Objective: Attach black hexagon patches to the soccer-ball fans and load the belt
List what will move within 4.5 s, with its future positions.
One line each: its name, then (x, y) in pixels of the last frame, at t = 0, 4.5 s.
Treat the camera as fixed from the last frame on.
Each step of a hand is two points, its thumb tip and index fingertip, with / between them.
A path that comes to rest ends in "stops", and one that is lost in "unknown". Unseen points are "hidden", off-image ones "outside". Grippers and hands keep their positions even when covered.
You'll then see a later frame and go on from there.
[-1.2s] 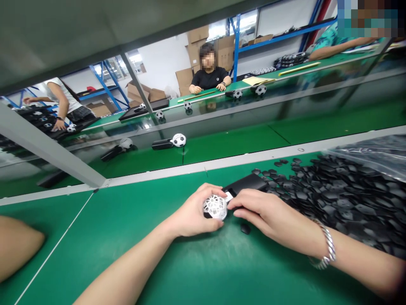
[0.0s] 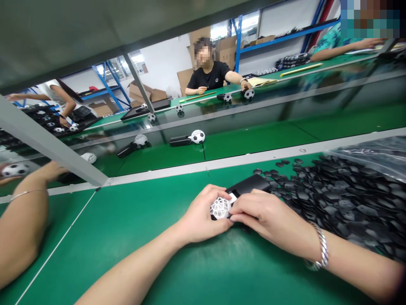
soccer-ball fan with black handle: (230, 202) (231, 131)
left hand: (231, 223)/(233, 202) (218, 207)/(218, 179)

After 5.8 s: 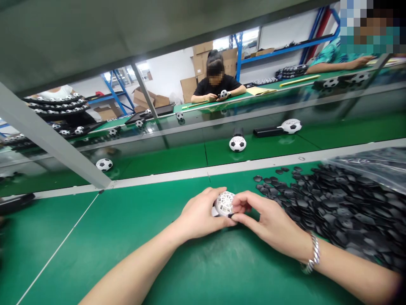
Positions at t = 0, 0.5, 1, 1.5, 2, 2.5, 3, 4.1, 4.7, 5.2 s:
black hexagon patch: hidden hidden hidden (241, 220) (244, 218) (232, 218) (230, 215) hidden hidden hidden
left hand: (236, 225)/(228, 190) (232, 226)/(227, 189) (233, 228)/(226, 188) (231, 228)/(226, 188) (230, 227)/(226, 188) (233, 225)/(227, 189) (232, 221)/(228, 189) (207, 210)/(235, 194) (210, 211)/(232, 191) (237, 224)/(230, 192)
right hand: (236, 213)/(234, 211) (242, 220)/(236, 225) (238, 218)/(231, 222) (253, 220)/(244, 225) (257, 218)/(251, 225) (238, 214)/(235, 218) (235, 213)/(238, 210) (262, 189)/(261, 197) (244, 209)/(242, 214) (238, 213)/(234, 205)

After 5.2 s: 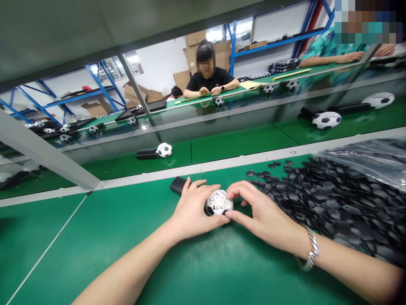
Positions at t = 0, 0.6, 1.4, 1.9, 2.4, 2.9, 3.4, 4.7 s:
soccer-ball fan with black handle: (211, 200) (212, 200) (219, 204) (218, 201) (218, 200) (218, 200) (219, 200) (227, 200)
black hexagon patch: hidden hidden hidden (238, 205) (229, 220) (226, 215) hidden hidden
left hand: (229, 221)/(223, 188) (228, 225)/(226, 192) (222, 231)/(236, 201) (225, 228)/(232, 196) (228, 229)/(232, 194) (231, 222)/(234, 196) (231, 221)/(234, 193) (222, 226)/(230, 197)
right hand: (230, 210)/(227, 202) (227, 207)/(223, 196) (248, 188)/(241, 188) (238, 207)/(234, 203) (232, 216)/(233, 221) (230, 212)/(230, 209) (229, 213)/(224, 198) (258, 205)/(245, 206)

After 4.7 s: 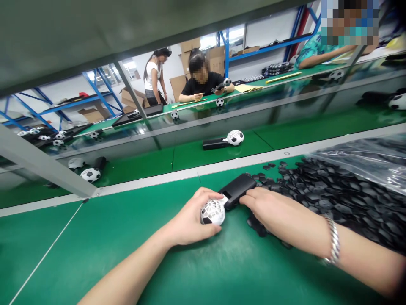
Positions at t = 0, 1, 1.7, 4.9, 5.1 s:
soccer-ball fan with black handle: (223, 203) (220, 205) (222, 203) (209, 147) (209, 147)
soccer-ball fan with black handle: (74, 164) (74, 164) (74, 164) (138, 168) (171, 201)
left hand: (218, 229)/(225, 200) (218, 229)/(226, 200) (224, 224)/(226, 201) (140, 189)/(137, 180) (173, 227)/(173, 208)
right hand: (254, 207)/(241, 208) (235, 206)/(228, 210) (225, 214)/(226, 219) (233, 196)/(236, 200) (234, 197)/(234, 202)

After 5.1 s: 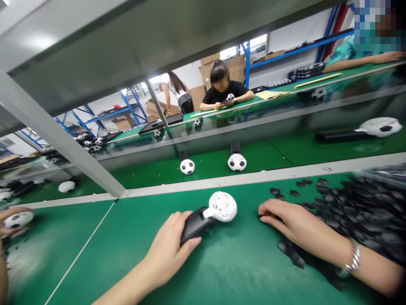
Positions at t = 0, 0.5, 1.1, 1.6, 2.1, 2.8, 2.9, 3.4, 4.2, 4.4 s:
soccer-ball fan with black handle: (210, 214) (242, 229) (245, 233) (254, 232) (240, 220) (235, 221) (235, 220) (236, 222) (214, 227) (215, 229)
left hand: (196, 238)/(196, 218) (251, 250)/(243, 204) (256, 252)/(249, 208) (250, 251)/(247, 208) (219, 222)/(247, 205) (251, 253)/(241, 203) (259, 249)/(241, 205) (255, 241)/(245, 209) (240, 238)/(247, 208) (245, 244)/(248, 209)
right hand: (262, 215)/(262, 220) (256, 232)/(259, 237) (251, 240)/(251, 218) (264, 201)/(267, 201) (276, 201)/(278, 203) (257, 230)/(249, 233) (257, 231)/(250, 234) (249, 229)/(241, 211) (271, 208)/(258, 205) (262, 212)/(259, 214)

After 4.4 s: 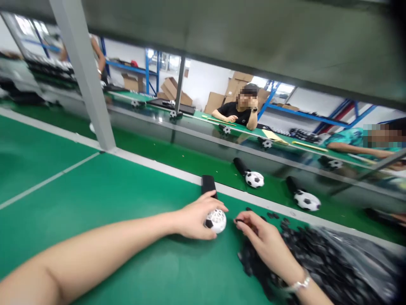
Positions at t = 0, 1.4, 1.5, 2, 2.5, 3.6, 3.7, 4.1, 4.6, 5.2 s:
soccer-ball fan with black handle: (214, 213) (260, 218) (264, 219) (265, 217) (269, 214) (262, 213) (262, 214) (234, 185) (226, 155) (226, 155)
soccer-ball fan with black handle: (93, 127) (93, 127) (93, 127) (93, 127) (93, 127) (93, 127) (93, 127) (93, 127) (93, 127) (176, 170)
black hexagon patch: hidden hidden hidden hidden (239, 225) (223, 227) (223, 227) hidden hidden hidden
left hand: (213, 239)/(228, 213) (220, 242)/(233, 222) (220, 241)/(232, 223) (221, 243)/(228, 218) (218, 238)/(229, 214) (221, 233)/(226, 214) (220, 232)/(226, 214) (216, 201)/(217, 185) (192, 152)/(191, 145) (178, 178)/(183, 164)
right hand: (237, 220)/(233, 221) (225, 233)/(229, 232) (223, 233)/(230, 232) (246, 217)/(242, 218) (241, 225)/(231, 218) (225, 225)/(225, 227) (225, 225)/(225, 227) (236, 214)/(238, 209) unknown

